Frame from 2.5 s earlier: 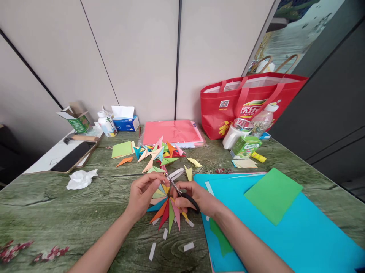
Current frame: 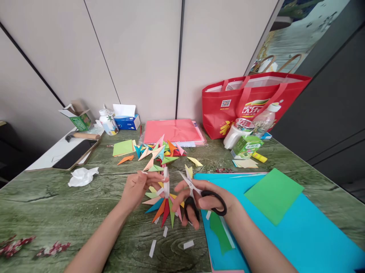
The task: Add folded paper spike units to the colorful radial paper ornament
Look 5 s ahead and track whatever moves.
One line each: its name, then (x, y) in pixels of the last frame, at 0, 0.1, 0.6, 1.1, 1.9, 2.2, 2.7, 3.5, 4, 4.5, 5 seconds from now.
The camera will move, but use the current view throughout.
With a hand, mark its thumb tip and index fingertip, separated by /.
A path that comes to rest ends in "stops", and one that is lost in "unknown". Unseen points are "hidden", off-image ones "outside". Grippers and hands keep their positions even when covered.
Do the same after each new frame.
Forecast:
black-handled scissors: (197, 196) (190, 195) (187, 204) (189, 202) (188, 197) (186, 195) (186, 197) (209, 165) (211, 166) (213, 167) (219, 167)
white tape roll: (166, 180) (169, 184) (178, 180) (182, 178) (184, 174) (177, 174) (172, 179) (203, 157) (215, 156) (224, 156) (224, 157)
small white tape strip: (144, 173) (147, 176) (146, 174) (139, 170) (149, 180) (149, 178) (147, 175) (135, 165) (141, 168) (163, 176) (173, 183)
small white tape strip: (160, 191) (161, 195) (161, 194) (156, 194) (163, 202) (161, 202) (158, 201) (152, 188) (137, 179) (152, 193) (162, 198)
left hand: (147, 172)/(165, 179) (150, 175)/(165, 183) (148, 173)/(165, 185) (142, 170)/(162, 183) (152, 181)/(170, 193) (152, 179)/(169, 193) (148, 176)/(164, 193) (136, 164)/(157, 171) (120, 158)/(139, 165) (136, 165)/(159, 174) (152, 175)/(171, 182)
right hand: (200, 204)/(176, 191) (195, 208)/(171, 192) (190, 223)/(164, 192) (189, 224)/(165, 184) (187, 207)/(172, 199) (185, 208)/(175, 201) (179, 207)/(177, 204) (199, 160)/(202, 157) unknown

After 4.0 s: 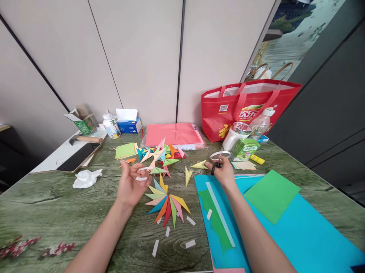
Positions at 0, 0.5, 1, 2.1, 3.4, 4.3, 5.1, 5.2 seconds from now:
black-handled scissors: (211, 167) (213, 168) (219, 168) stops
white tape roll: (214, 158) (224, 158) stops
colorful radial paper ornament: (169, 195) (169, 195) (169, 195) (169, 195) (176, 186) (178, 193) (180, 192) (181, 192)
small white tape strip: (145, 168) (166, 176) (175, 183) hidden (176, 178) (179, 185) stops
small white tape strip: (141, 179) (156, 192) (165, 197) hidden hidden hidden hidden hidden
left hand: (125, 159)/(143, 166) (141, 166)/(163, 175) (156, 175)/(174, 182) (143, 165)/(148, 161) (168, 179)/(169, 178) (167, 177)/(169, 182) stops

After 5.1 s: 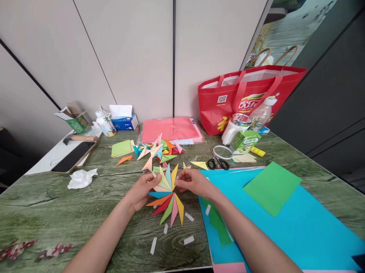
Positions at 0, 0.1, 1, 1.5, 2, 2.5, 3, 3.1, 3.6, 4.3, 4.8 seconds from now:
colorful radial paper ornament: (173, 192) (174, 192) (172, 185) (174, 185) (174, 185) (173, 185) (174, 186) (174, 186) (172, 186) (166, 181) (165, 182)
small white tape strip: (176, 183) (176, 182) (175, 172) hidden hidden hidden hidden hidden hidden hidden hidden
left hand: (164, 176)/(166, 182) (165, 176)/(167, 182) (162, 173)/(164, 176) (163, 174)/(166, 173) (164, 175)/(167, 174) (164, 174)/(166, 175) (165, 175)/(168, 175) (165, 174)/(167, 176) (164, 174)/(165, 179) (154, 167)/(158, 172) (154, 168)/(160, 172)
right hand: (173, 182)/(178, 182) (173, 182)/(178, 182) (173, 176)/(177, 177) (174, 176)/(174, 173) (174, 178)/(174, 175) (174, 178)/(174, 178) (173, 176)/(173, 183) (173, 176)/(173, 183) (173, 175)/(172, 178) (169, 180)/(169, 177) (181, 150)/(180, 150)

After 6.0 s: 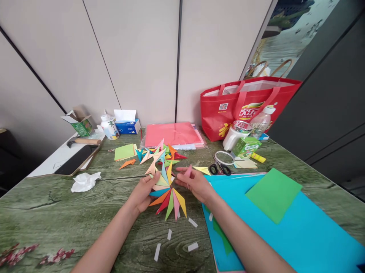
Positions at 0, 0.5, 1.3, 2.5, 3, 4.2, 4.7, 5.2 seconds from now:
colorful radial paper ornament: (172, 188) (172, 191) (172, 193) stops
pink folded paper spike: (188, 173) (186, 182) stops
left hand: (163, 173)/(166, 178) (165, 175)/(165, 182) (167, 177)/(166, 184) stops
right hand: (178, 174)/(177, 172) (175, 182)/(170, 181) (175, 185)/(173, 187) (176, 189)/(174, 190) stops

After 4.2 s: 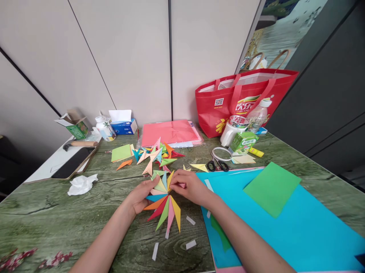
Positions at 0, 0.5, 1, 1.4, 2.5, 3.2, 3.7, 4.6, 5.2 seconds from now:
pink folded paper spike: (182, 185) (182, 184) (183, 183) (184, 185) hidden (185, 176) (185, 175) (184, 178) (181, 180)
left hand: (163, 177)/(164, 185) (162, 177)/(164, 185) (162, 177)/(164, 185) (162, 177)/(164, 186) (162, 177)/(164, 185) (160, 175)/(164, 182) (160, 175)/(163, 180) (162, 177)/(163, 184) (168, 186)/(166, 186)
right hand: (172, 186)/(171, 189) (172, 184)/(171, 188) (171, 186)/(171, 189) (172, 187)/(169, 189) (175, 187)/(173, 190) (173, 179)/(174, 183) (174, 181)/(176, 184) (169, 184)/(172, 181) (168, 188)/(170, 182)

